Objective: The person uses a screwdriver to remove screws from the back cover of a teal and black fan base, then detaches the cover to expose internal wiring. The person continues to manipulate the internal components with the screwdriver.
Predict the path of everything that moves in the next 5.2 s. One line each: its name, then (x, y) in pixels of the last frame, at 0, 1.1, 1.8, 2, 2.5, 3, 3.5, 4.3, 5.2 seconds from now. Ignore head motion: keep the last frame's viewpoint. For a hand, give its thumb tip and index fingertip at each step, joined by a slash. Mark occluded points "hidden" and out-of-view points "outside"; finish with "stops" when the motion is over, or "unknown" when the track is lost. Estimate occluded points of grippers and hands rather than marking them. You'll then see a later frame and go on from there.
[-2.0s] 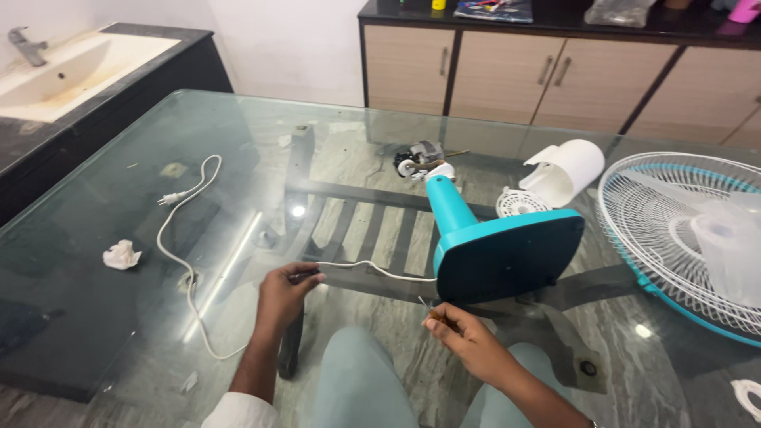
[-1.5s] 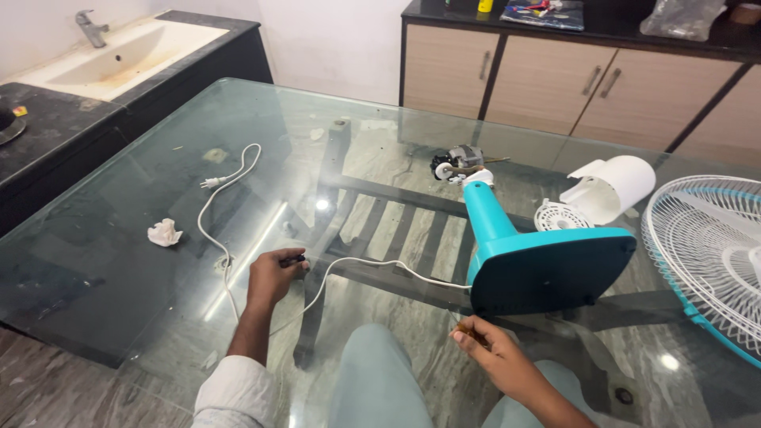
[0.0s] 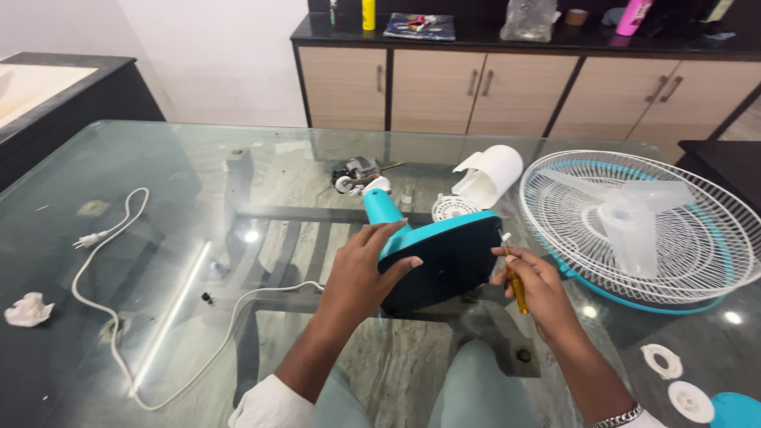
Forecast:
teal and black fan base: (430, 252) (393, 260) (385, 260) stops
yellow-handled screwdriver: (517, 285) (492, 303) (496, 296) (497, 296) (506, 292) (500, 297) (490, 290) (502, 282) (505, 283)
left hand: (418, 263)/(402, 222) (437, 259)/(444, 234) (461, 250)/(473, 238) (458, 250)/(474, 238) (463, 252)/(476, 238) (474, 260)/(483, 252) (465, 256)/(475, 245) (464, 256)/(478, 246) (466, 250)/(479, 234)
right hand: (512, 256)/(493, 252) (487, 273)/(465, 270) (491, 269)/(469, 268) (490, 268)/(469, 267) (496, 264)/(474, 262) (495, 264)/(489, 270) (504, 288)/(468, 287) (496, 295)/(505, 278) (501, 292)/(504, 263)

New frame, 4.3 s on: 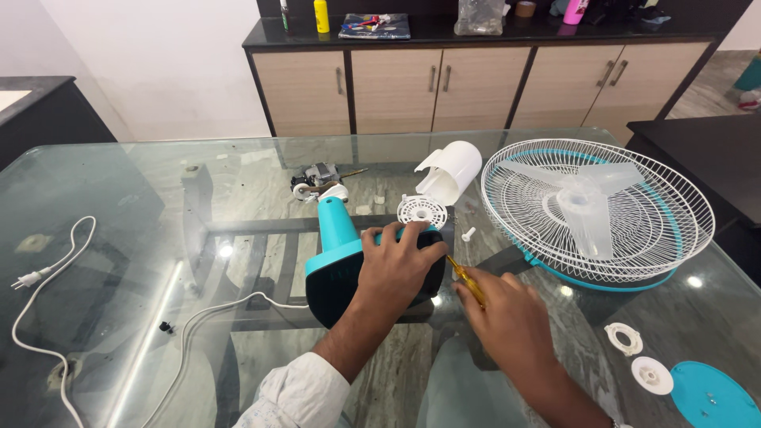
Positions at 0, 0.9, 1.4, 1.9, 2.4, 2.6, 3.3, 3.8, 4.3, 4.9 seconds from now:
right hand: (461, 292)/(469, 274) (464, 290)/(466, 260) (468, 286)/(456, 266) (459, 292)/(454, 265) (469, 281)/(456, 254) (469, 278)/(460, 256) (462, 283)/(452, 278) (471, 275)/(448, 277) (461, 295)/(456, 285) (471, 281)/(435, 277)

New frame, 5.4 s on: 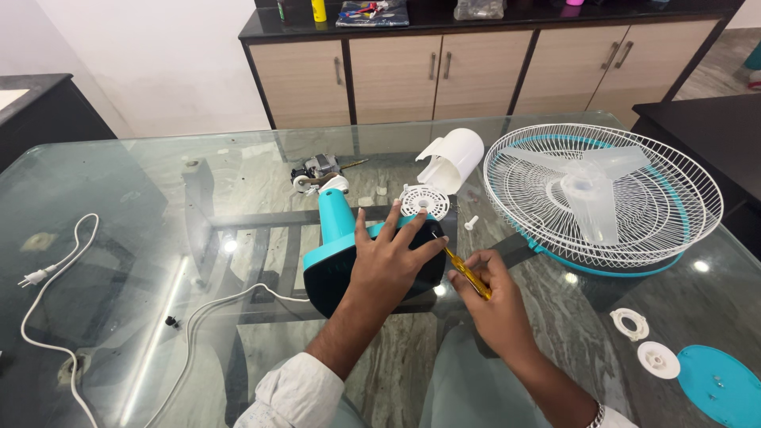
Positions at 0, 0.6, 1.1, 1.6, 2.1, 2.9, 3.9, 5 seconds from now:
yellow-handled screwdriver: (467, 273) (457, 284) (457, 283) (461, 280) (451, 281) (459, 282) stops
left hand: (427, 254)/(439, 240) (433, 255)/(440, 245) (431, 254)/(439, 243) (429, 250)/(438, 240) (426, 249)/(433, 239) (426, 243)/(429, 229) (425, 241)/(428, 229) (426, 255)/(440, 241)
right hand: (454, 274)/(466, 267) (463, 274)/(438, 271) (463, 271)/(438, 273) (471, 267)/(451, 266) (450, 276)/(452, 268) (464, 266)/(449, 263) (457, 267)/(451, 265) (456, 258)/(458, 263)

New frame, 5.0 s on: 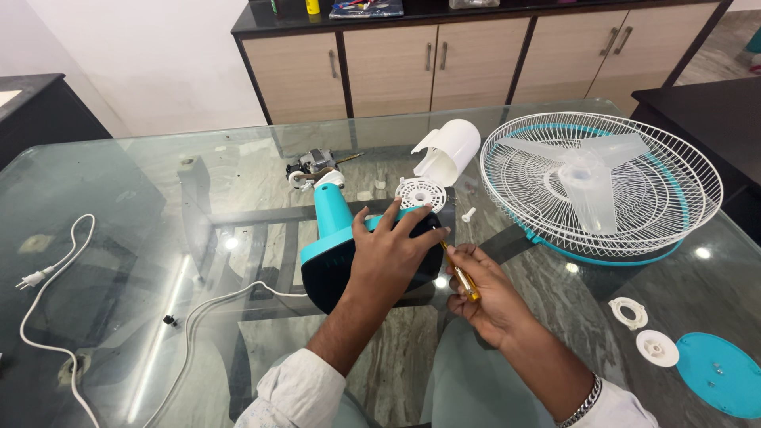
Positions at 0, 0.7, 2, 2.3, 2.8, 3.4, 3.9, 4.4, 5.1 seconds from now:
teal and black fan base: (348, 253) (350, 254) (349, 255) (347, 256) (343, 257) (345, 257) (360, 250) (374, 247) (374, 247)
yellow-handled screwdriver: (461, 276) (453, 274) (462, 279) (466, 283) (466, 237) (458, 232) (449, 247) (375, 299) (287, 342)
small black rubber foot with screw: hidden hidden hidden hidden hidden (430, 231) (429, 249) (341, 314) (189, 335)
left hand: (425, 247)/(439, 233) (429, 245)/(440, 228) (424, 240)/(434, 221) (421, 237)/(429, 221) (426, 237)/(422, 220) (427, 239)/(422, 225) (425, 253)/(424, 242) (350, 319)/(352, 299) (207, 335)/(207, 325)
right hand: (455, 249)/(457, 255) (456, 261)/(440, 263) (449, 249)/(456, 273) (461, 256)/(454, 282) (450, 242)/(439, 237) (445, 231)/(434, 246) (434, 249)/(426, 260) (360, 309)/(361, 316) (271, 360)/(273, 356)

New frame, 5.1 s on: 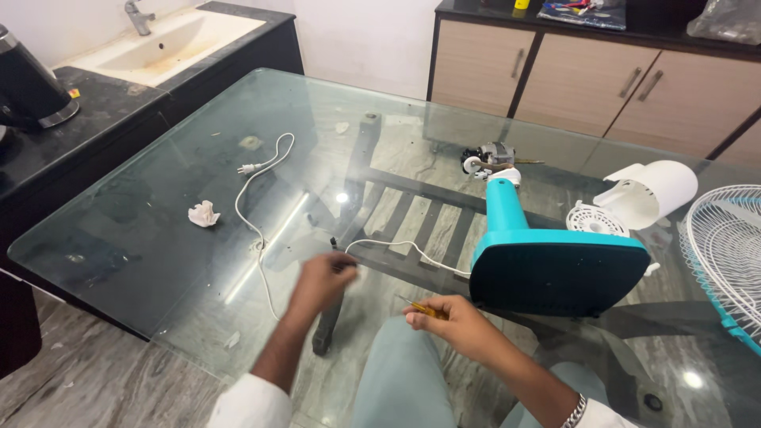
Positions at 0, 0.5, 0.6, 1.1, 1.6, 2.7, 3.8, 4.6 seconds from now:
teal and black fan base: (549, 262) (549, 262) (549, 262) (549, 262) (541, 268) (580, 222) (587, 244) (585, 232)
yellow-handled screwdriver: (424, 310) (478, 315) (487, 314) (622, 296) (627, 316) (559, 371) (560, 354) (547, 370)
small black rubber foot with screw: (341, 264) (320, 243) (323, 244) (337, 245) stops
left hand: (354, 270)/(354, 262) (314, 251)/(315, 241) (318, 252)/(315, 237) (416, 273)/(406, 242) (486, 298)/(449, 287) (512, 255)/(511, 250) (518, 277)/(514, 262) (522, 274)/(513, 258)
right hand: (409, 318)/(404, 315) (459, 323)/(455, 324) (470, 321)/(465, 322) (586, 298)/(608, 311) (595, 324)/(608, 320) (560, 346)/(526, 334) (555, 327)/(520, 325) (549, 346)/(530, 353)

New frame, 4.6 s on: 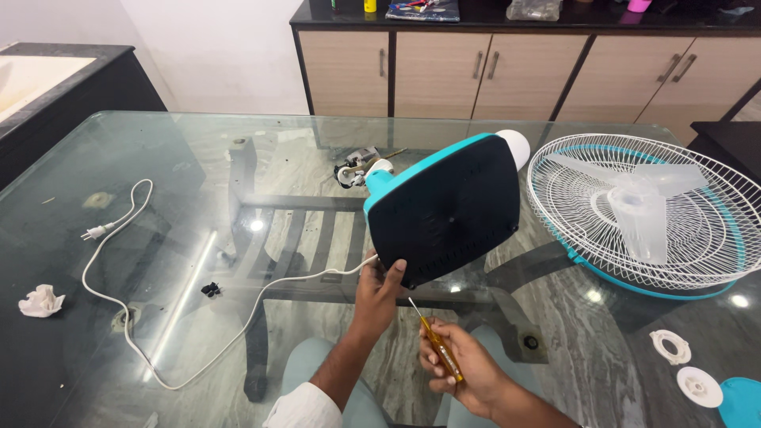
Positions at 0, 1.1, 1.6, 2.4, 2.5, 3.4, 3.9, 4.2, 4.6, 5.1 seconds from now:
yellow-handled screwdriver: (438, 345) (433, 332) (436, 334) (439, 332) (438, 330) (438, 325) (438, 334) (441, 338) (442, 337) (444, 333)
right hand: (435, 321)/(420, 334) (433, 308)/(409, 319) (434, 309)/(411, 321) (438, 309)/(411, 319) (438, 308)/(410, 318) (439, 305)/(411, 314) (427, 313)/(426, 323) (435, 310)/(408, 323) (435, 314)/(411, 323) (435, 311)/(406, 316)

